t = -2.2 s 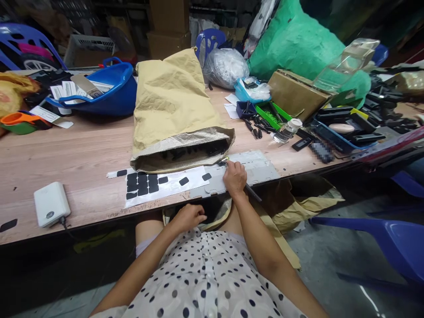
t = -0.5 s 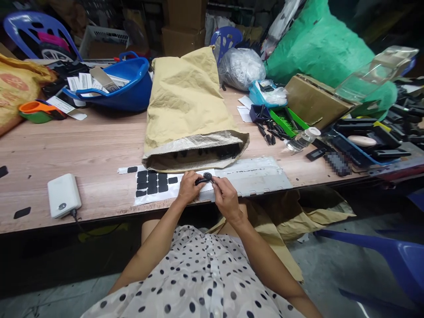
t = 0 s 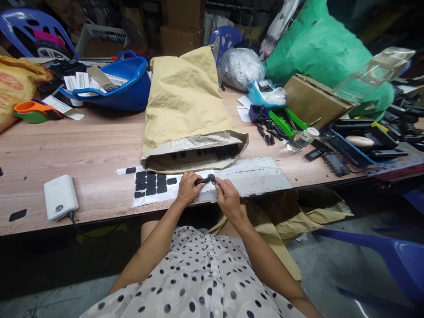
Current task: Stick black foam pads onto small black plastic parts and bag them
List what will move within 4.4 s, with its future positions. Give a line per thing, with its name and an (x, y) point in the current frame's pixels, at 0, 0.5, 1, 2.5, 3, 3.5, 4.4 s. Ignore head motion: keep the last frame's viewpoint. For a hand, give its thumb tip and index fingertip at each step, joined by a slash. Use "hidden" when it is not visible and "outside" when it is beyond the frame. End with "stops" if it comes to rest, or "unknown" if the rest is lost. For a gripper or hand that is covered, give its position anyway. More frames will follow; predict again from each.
small hammer with black handle: (212, 178) (224, 173) stops
slim black plastic part: hidden hidden hidden hidden hidden (202, 165) (206, 183)
right hand: (218, 184)/(211, 178) (231, 178)/(225, 172) (229, 178)/(226, 173) (225, 179)/(222, 175) stops

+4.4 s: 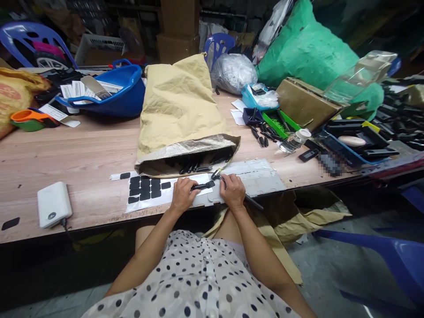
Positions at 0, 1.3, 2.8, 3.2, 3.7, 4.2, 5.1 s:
small hammer with black handle: (217, 175) (207, 184) (224, 173) (224, 173) (223, 173) (223, 173) (208, 182)
slim black plastic part: (202, 186) (199, 186) (203, 219) hidden hidden hidden hidden
slim black plastic part: hidden hidden hidden hidden (188, 168) (201, 184) (200, 185)
left hand: (197, 189)/(198, 186) (200, 188)/(200, 187) (199, 221)/(200, 223) (202, 210)/(203, 212) (188, 173)/(188, 170) (198, 188)/(199, 185) (200, 188)/(203, 186)
right hand: (222, 180)/(220, 176) (212, 190)/(206, 183) (229, 180)/(227, 174) (228, 180)/(226, 174) (227, 179)/(224, 173) (229, 179)/(226, 174) (213, 189)/(207, 182)

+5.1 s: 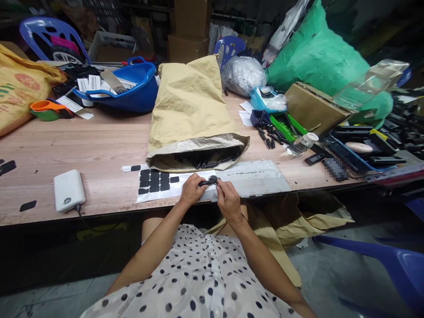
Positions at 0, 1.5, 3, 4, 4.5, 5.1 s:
small hammer with black handle: (214, 179) (233, 172) (230, 172) (211, 181) (214, 178) (229, 171)
slim black plastic part: hidden hidden (210, 165) (201, 183) (203, 183) (207, 184)
left hand: (205, 186)/(207, 184) (206, 185)/(206, 185) (207, 169)/(207, 167) (203, 185)/(203, 183) stops
right hand: (218, 186)/(212, 179) (237, 177)/(234, 172) (234, 177)/(232, 172) (216, 186)/(209, 180) (218, 185)/(212, 179) (235, 176)/(230, 171)

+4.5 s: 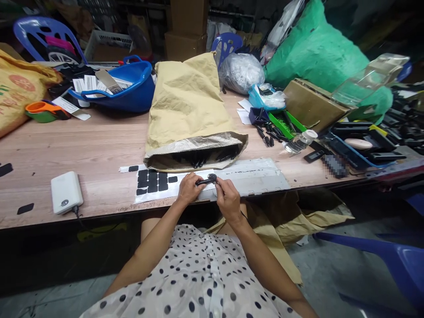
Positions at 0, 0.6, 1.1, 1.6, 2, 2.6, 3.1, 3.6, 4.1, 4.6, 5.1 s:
small hammer with black handle: (213, 178) (228, 170) (228, 169) (227, 169) (227, 169) (227, 168) (226, 169) (208, 180) (214, 180) (228, 171) (227, 170)
slim black plastic part: (203, 182) (206, 183) (216, 214) hidden hidden hidden hidden hidden hidden hidden hidden
slim black plastic part: hidden hidden hidden hidden (197, 163) (202, 180) (206, 181) (200, 184) (203, 183) (205, 182) (203, 185)
left hand: (203, 184)/(203, 183) (203, 185)/(203, 183) (211, 213)/(213, 212) unknown
right hand: (217, 185)/(211, 178) (234, 174)/(230, 170) (233, 174)/(230, 170) (232, 174)/(230, 170) (232, 174)/(229, 170) (231, 174)/(229, 170) (230, 175)/(226, 170) (213, 187)/(207, 179) (219, 185)/(212, 178) (233, 176)/(229, 171) (231, 175)/(228, 171)

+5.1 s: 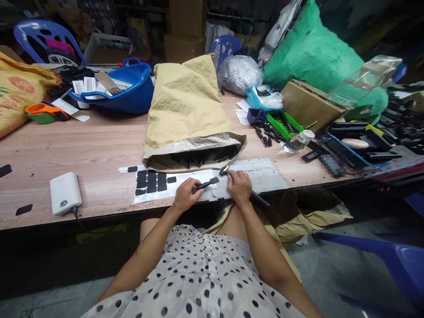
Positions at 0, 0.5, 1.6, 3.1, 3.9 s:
small hammer with black handle: (225, 170) (224, 170) (223, 171) (212, 177) (224, 171)
slim black plastic part: hidden hidden (183, 163) (201, 182) (204, 182)
left hand: (200, 191)/(201, 188) (192, 223)/(193, 224) (185, 166)/(182, 165) (201, 184)/(202, 182) (202, 185)/(202, 183)
right hand: (230, 176)/(227, 171) (229, 176)/(226, 171) (228, 175)/(225, 170) (216, 183)/(210, 178) (230, 175)/(226, 171)

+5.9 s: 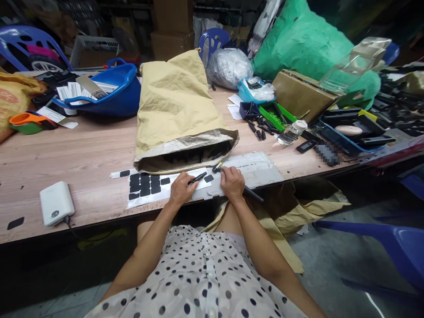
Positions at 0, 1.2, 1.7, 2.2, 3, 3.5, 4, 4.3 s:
small hammer with black handle: (218, 168) (206, 175) (219, 168) (223, 167) stops
slim black plastic part: hidden hidden hidden hidden hidden (186, 157) (196, 177) (197, 177)
left hand: (195, 181)/(196, 178) (197, 183)/(199, 181) (197, 184)/(197, 179) (196, 182)/(197, 179) (199, 223)/(199, 223) (187, 160)/(185, 161) (193, 181)/(194, 178) (194, 181)/(195, 177)
right hand: (223, 173)/(220, 168) (211, 181)/(205, 175) (224, 173)/(219, 168) (228, 171)/(225, 167) stops

